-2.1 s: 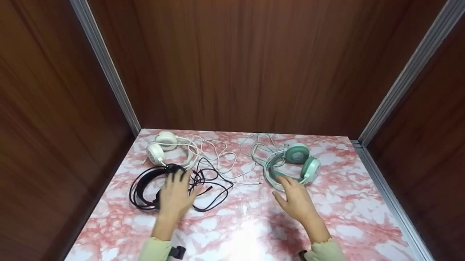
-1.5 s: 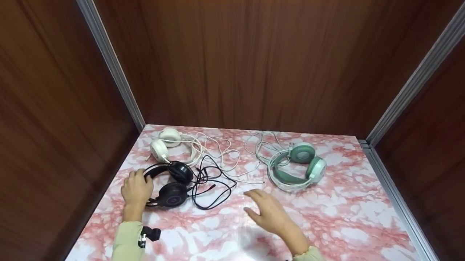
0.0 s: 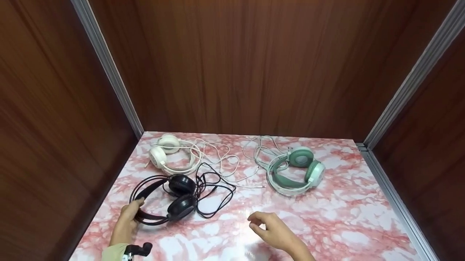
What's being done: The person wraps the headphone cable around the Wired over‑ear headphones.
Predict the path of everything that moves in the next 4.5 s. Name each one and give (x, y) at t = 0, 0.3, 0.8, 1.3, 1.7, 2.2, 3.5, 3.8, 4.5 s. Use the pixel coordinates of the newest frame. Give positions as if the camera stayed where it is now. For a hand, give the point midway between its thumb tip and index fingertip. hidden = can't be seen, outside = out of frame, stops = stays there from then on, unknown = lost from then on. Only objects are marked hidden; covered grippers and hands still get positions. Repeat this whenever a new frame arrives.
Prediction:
black wired over-ear headphones: (166, 199) (170, 200) (174, 201) (201, 191) (222, 188) (227, 187) (210, 179) (210, 181) (193, 183)
left hand: (149, 201) (148, 204) (145, 204) (170, 192) (190, 189) (194, 187) (180, 183) (178, 183) (162, 185)
right hand: (250, 221) (254, 224) (258, 221) (260, 193) (261, 196) (269, 191) (276, 172) (271, 180) (327, 182)

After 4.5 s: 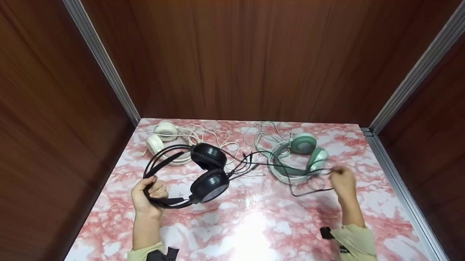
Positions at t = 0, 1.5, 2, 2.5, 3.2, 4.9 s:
black wired over-ear headphones: (189, 175) (198, 187) (184, 185) (200, 180) (194, 183) (202, 167)
left hand: (157, 177) (166, 181) (152, 183) (167, 175) (165, 176) (174, 171)
right hand: (331, 171) (328, 136) (346, 153) unknown

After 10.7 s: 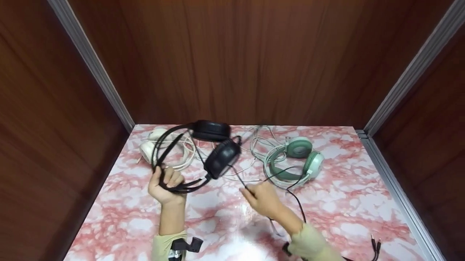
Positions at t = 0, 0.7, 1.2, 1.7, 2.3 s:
black wired over-ear headphones: (196, 154) (140, 160) (125, 167) (141, 163) hidden
left hand: (164, 167) (116, 182) (101, 181) (125, 170) unknown
right hand: (251, 191) (286, 203) (307, 188) (297, 192) unknown

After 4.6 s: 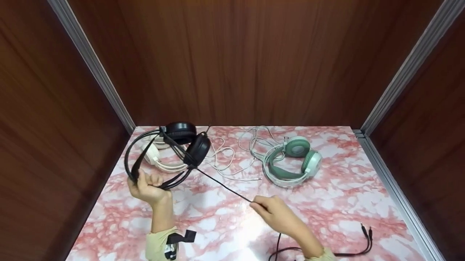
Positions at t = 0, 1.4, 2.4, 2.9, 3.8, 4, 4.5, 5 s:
black wired over-ear headphones: (169, 153) (195, 177) (213, 196) (209, 171) (210, 165) (204, 168) (190, 164) (189, 175)
left hand: (146, 171) (175, 172) (176, 184) (176, 175) (180, 175) (177, 178) (168, 175) (171, 179)
right hand: (257, 205) (286, 140) (263, 139) unknown

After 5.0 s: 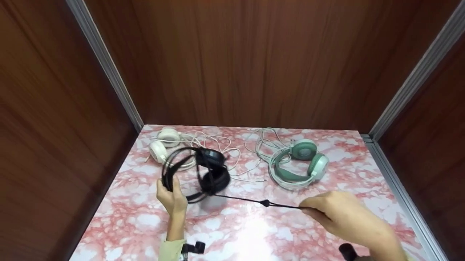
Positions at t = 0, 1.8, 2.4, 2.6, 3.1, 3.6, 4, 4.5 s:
black wired over-ear headphones: (197, 173) (236, 195) (235, 199) (235, 200) (221, 197) (188, 193) stops
left hand: (179, 177) (207, 192) (205, 203) (206, 206) (201, 210) (167, 202) (163, 201) (167, 203)

